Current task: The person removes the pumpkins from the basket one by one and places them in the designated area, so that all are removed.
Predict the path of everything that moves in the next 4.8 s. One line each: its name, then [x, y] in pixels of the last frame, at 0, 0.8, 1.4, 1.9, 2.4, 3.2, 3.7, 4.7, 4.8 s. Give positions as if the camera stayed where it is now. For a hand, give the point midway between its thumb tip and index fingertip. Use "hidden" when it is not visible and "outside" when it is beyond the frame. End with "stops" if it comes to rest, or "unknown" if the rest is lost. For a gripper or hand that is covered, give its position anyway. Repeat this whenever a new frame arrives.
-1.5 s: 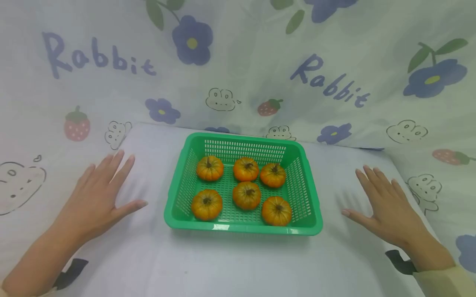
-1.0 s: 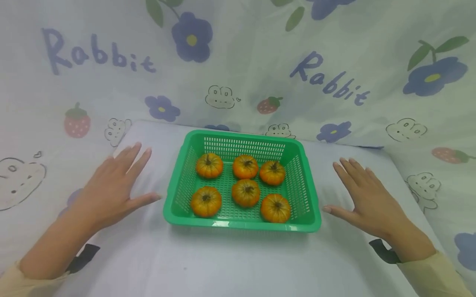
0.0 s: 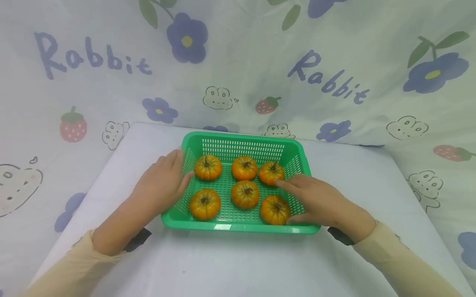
small orange pumpkin: [274, 210] [274, 210] [271, 209] [271, 209] [270, 206] [269, 198] [285, 178] [321, 154] [323, 154]
left hand: [179, 163] [174, 161] [172, 163] [170, 161] [168, 162] [170, 168] [173, 171] stops
right hand: [278, 205] [273, 211] [272, 209] [273, 210] [271, 207] [271, 197] [288, 178] [326, 154] [327, 154]

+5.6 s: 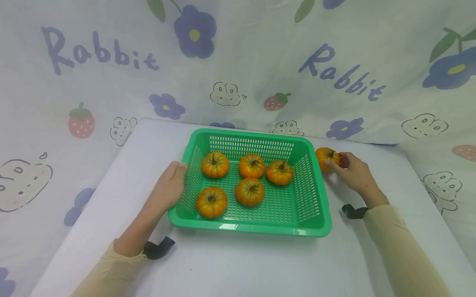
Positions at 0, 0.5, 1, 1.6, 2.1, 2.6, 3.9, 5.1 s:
right hand: [332, 158] [330, 160] [329, 161] [330, 162] [338, 160] [326, 161] [287, 182] [281, 174]

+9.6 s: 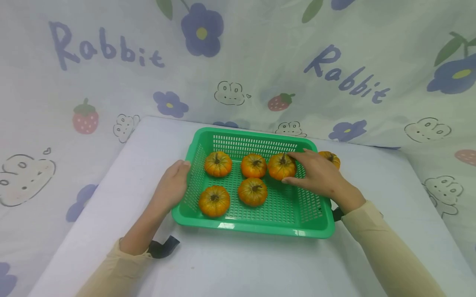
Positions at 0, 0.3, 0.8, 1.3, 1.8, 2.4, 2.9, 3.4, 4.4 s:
small orange pumpkin: [282, 167] [286, 167] [314, 159] [338, 159] [343, 169] [338, 181] [336, 182] stops
right hand: [282, 168] [288, 167] [317, 161] [342, 160] [346, 170] [338, 182] [335, 185] stops

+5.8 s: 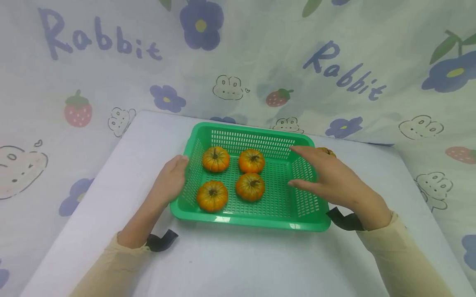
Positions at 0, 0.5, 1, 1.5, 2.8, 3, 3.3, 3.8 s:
right hand: [288, 167] [260, 181] [253, 185] stops

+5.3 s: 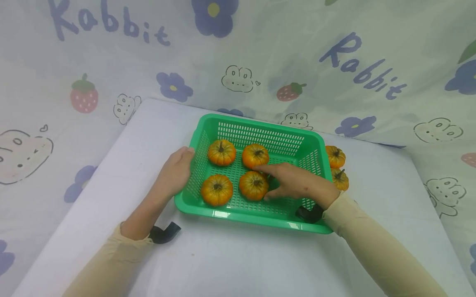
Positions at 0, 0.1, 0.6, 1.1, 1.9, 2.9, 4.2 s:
small orange pumpkin: [254, 186] [254, 186] [254, 186] [256, 187] [288, 184] [356, 205] [345, 210]
left hand: [189, 153] [189, 153] [190, 153] [190, 154] [189, 153] [187, 153] [197, 147]
right hand: [254, 185] [254, 184] [255, 185] [256, 186] [292, 186] [360, 211] [340, 213]

